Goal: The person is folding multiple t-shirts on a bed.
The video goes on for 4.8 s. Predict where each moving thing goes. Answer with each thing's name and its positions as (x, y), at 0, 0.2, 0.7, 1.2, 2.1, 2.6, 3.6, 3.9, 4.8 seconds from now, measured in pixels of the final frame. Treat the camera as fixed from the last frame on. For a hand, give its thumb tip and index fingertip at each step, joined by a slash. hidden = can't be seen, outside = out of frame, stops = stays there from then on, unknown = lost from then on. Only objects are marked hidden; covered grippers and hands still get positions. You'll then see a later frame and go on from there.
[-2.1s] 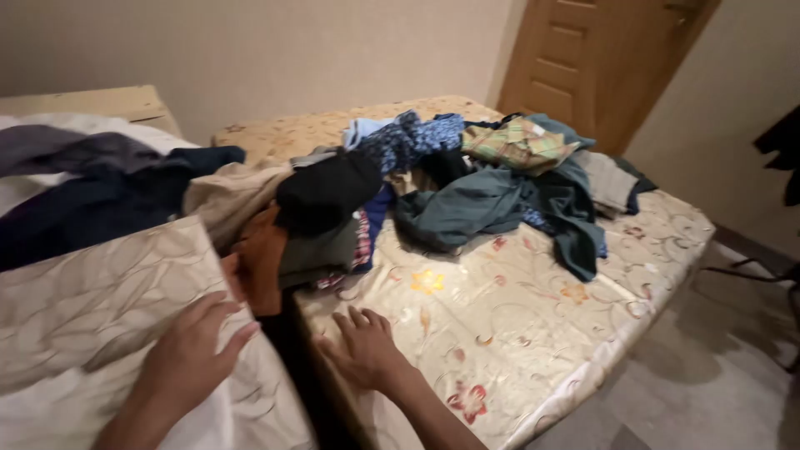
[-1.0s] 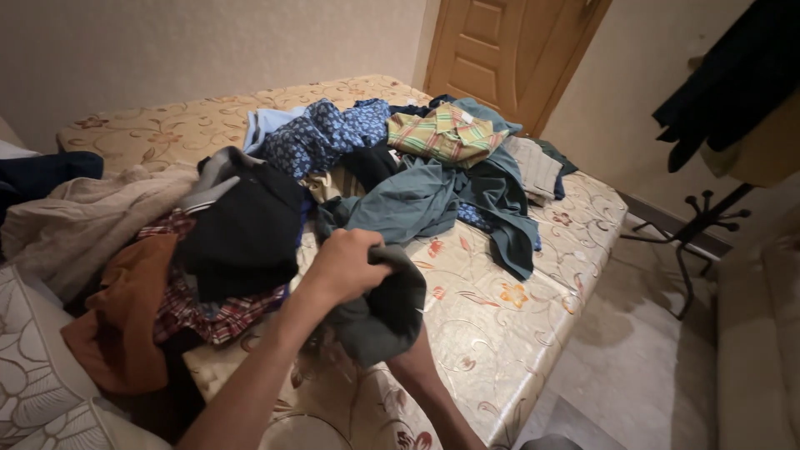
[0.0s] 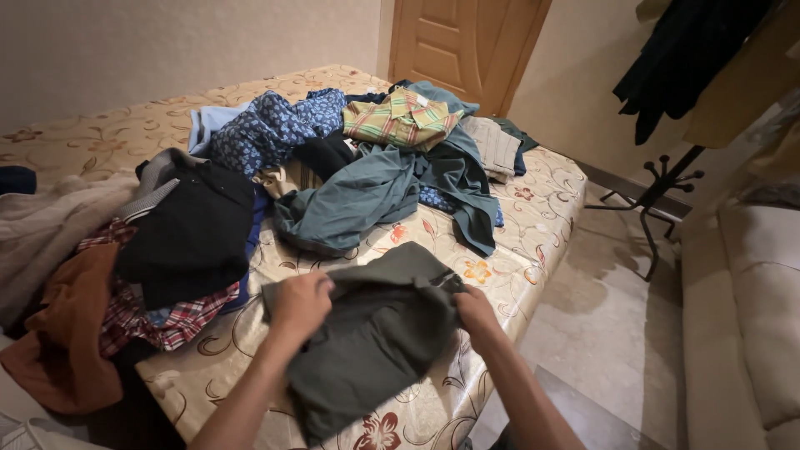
dark olive graphic t-shirt: (370, 335) (374, 328) (367, 310) (365, 284) (376, 274) (383, 310) (363, 227) (380, 199) (406, 207)
left hand: (335, 287)/(332, 282) (283, 227)/(280, 240) (343, 296)/(323, 272) (258, 252)/(247, 231) (340, 265)/(339, 261) (343, 218)/(334, 216) (244, 81)/(258, 74) outside outside
right hand: (455, 295)/(444, 287) (468, 281)/(462, 276) (400, 319)/(405, 296) (511, 273)/(515, 275) (401, 345)/(448, 334) (433, 137)/(461, 197) (570, 67)/(559, 46) outside outside

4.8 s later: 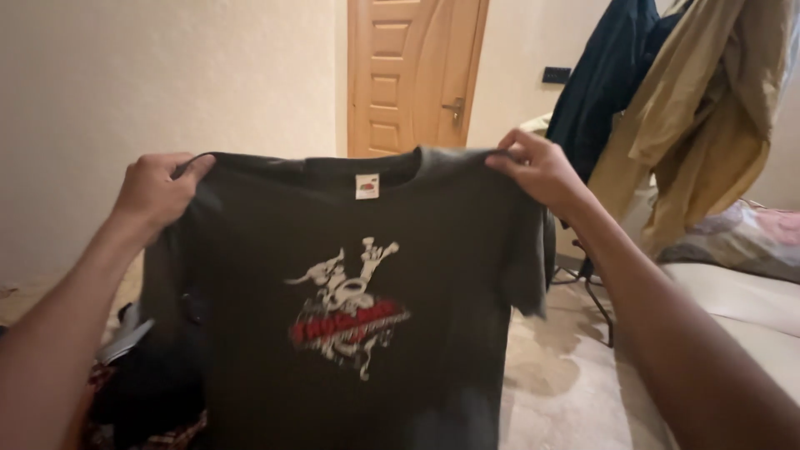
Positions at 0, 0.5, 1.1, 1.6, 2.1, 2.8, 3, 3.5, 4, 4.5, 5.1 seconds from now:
dark olive graphic t-shirt: (350, 315) (354, 321) (364, 353) (369, 321) (316, 297) (350, 288) (329, 290) (340, 306) (331, 342) (358, 327) (313, 315)
left hand: (210, 160)/(198, 165) (240, 188)/(234, 215) (361, 221)/(384, 217) (305, 244)/(304, 222) (299, 217)/(316, 198) (236, 239)/(227, 217) (221, 202)/(207, 199) (222, 185)/(225, 209) (325, 190)/(329, 205) (302, 248)/(304, 238) (302, 228)/(316, 218)
right hand: (491, 160)/(498, 157) (458, 184)/(450, 192) (375, 195)/(367, 208) (341, 131)/(322, 152) (321, 144)/(316, 160) (406, 131)/(391, 144) (410, 128)/(400, 139) (438, 159)/(432, 165) (314, 167)/(316, 207) (311, 162)/(315, 175) (305, 164)/(327, 154)

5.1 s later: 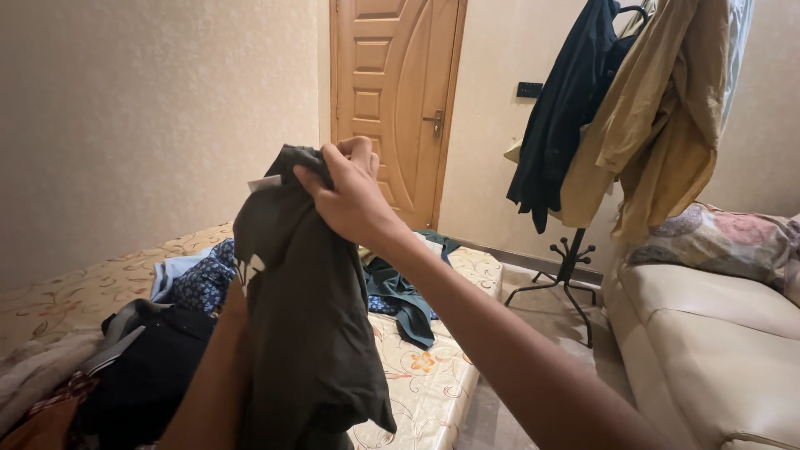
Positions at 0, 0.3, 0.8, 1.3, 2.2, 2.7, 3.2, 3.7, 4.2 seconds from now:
dark olive graphic t-shirt: (306, 319) (317, 301) (316, 344) (292, 354) (305, 421) (301, 444) outside stops
left hand: (295, 235)/(308, 225) (268, 226)/(277, 215) (198, 234)/(192, 235) (94, 187)/(103, 183) (218, 313)/(213, 313) (257, 358)/(249, 332) (276, 437)/(246, 408) (261, 389)/(235, 358) (250, 386)/(242, 380)
right hand: (297, 173)/(319, 164) (332, 159)/(345, 158) (406, 186)/(413, 179) (444, 167)/(437, 159) (372, 289)/(375, 287) (356, 340)/(355, 319) (356, 416)/(366, 378) (360, 421)/(371, 383) (352, 400)/(369, 402)

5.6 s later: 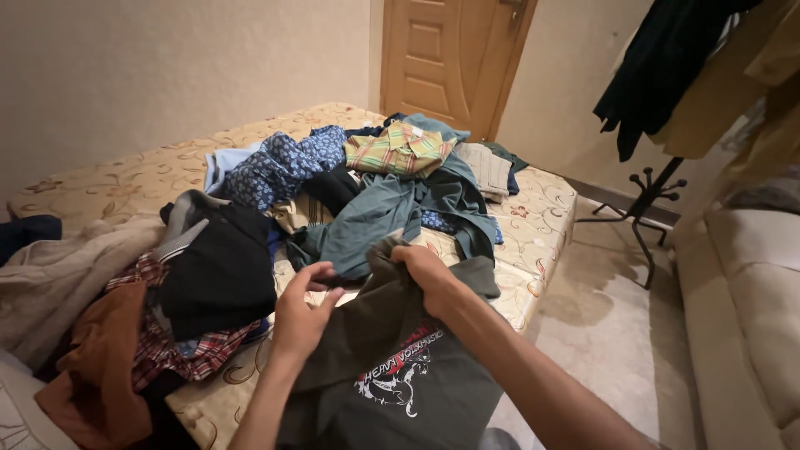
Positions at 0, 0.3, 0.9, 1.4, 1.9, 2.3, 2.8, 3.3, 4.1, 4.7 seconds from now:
dark olive graphic t-shirt: (390, 356) (387, 363) (388, 303) (392, 288) (356, 316) (356, 340) (357, 335) (352, 346) (358, 344) (345, 344)
left hand: (337, 286)/(334, 269) (347, 306)/(351, 295) (236, 204)/(240, 204) (224, 143)/(206, 148) (257, 240)/(229, 220) (241, 298)/(212, 290) (258, 344)/(246, 355) (189, 290)/(198, 286) (241, 346)/(239, 366) (283, 351)/(246, 357)
right hand: (392, 260)/(386, 269) (363, 269)/(359, 265) (515, 204)/(517, 197) (499, 152)/(517, 148) (436, 245)/(444, 239) (468, 315)/(482, 313) (458, 335)/(466, 337) (493, 277)/(491, 293) (484, 325)/(488, 334) (445, 335)/(469, 332)

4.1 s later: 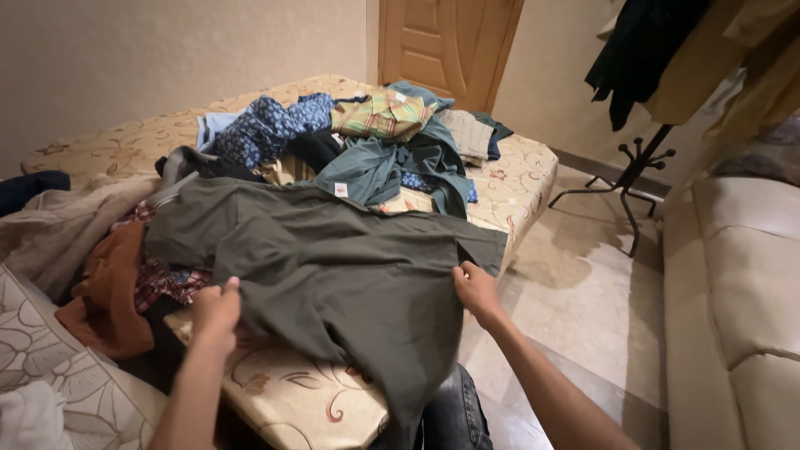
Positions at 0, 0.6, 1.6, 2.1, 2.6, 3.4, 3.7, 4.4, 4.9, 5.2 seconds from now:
dark olive graphic t-shirt: (340, 281) (328, 281) (340, 289) (328, 291) (318, 291) (325, 282) (317, 285) (331, 294) (335, 269) (334, 272)
left hand: (236, 281)/(235, 299) (273, 284)/(240, 290) (264, 286)/(224, 291) (252, 270)/(219, 284) (207, 272)/(196, 281) (206, 264)/(187, 248) (190, 269)/(188, 254) (189, 297)/(183, 287) (240, 230)/(230, 225) (263, 221)/(249, 221)
right hand: (454, 267)/(458, 276) (419, 275)/(442, 276) (436, 281)/(467, 296) (438, 291)/(458, 308) (425, 307)/(447, 314) (435, 311)/(447, 315) (463, 291)/(463, 287) (492, 290)/(485, 281) (469, 246)/(469, 256) (461, 250)/(468, 249)

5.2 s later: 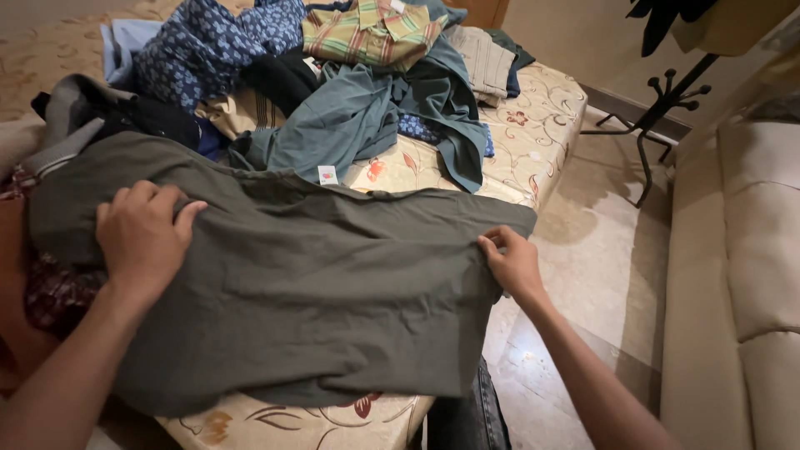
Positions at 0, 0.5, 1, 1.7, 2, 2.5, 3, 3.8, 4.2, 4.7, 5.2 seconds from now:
dark olive graphic t-shirt: (310, 281) (304, 269) (310, 285) (304, 308) (304, 297) (313, 268) (307, 281) (316, 278) (315, 279) (326, 309) (323, 324)
left hand: (203, 209)/(180, 208) (202, 262)/(128, 245) (188, 278)/(150, 278) (24, 280)/(42, 277) (94, 248)/(103, 249) (182, 271)/(140, 271) (119, 233)/(116, 247) (235, 235)/(216, 192) (192, 287)/(90, 271) (161, 376)/(120, 384) (120, 228)/(19, 227)
right hand: (480, 243)/(486, 240) (457, 298)/(475, 301) (497, 297)/(501, 300) (562, 313)/(535, 309) (519, 291)/(506, 300) (476, 300)/(484, 319) (498, 299)/(486, 309) (520, 254)/(509, 260) (461, 331)/(478, 339) (511, 331)/(536, 345) (450, 286)/(470, 282)

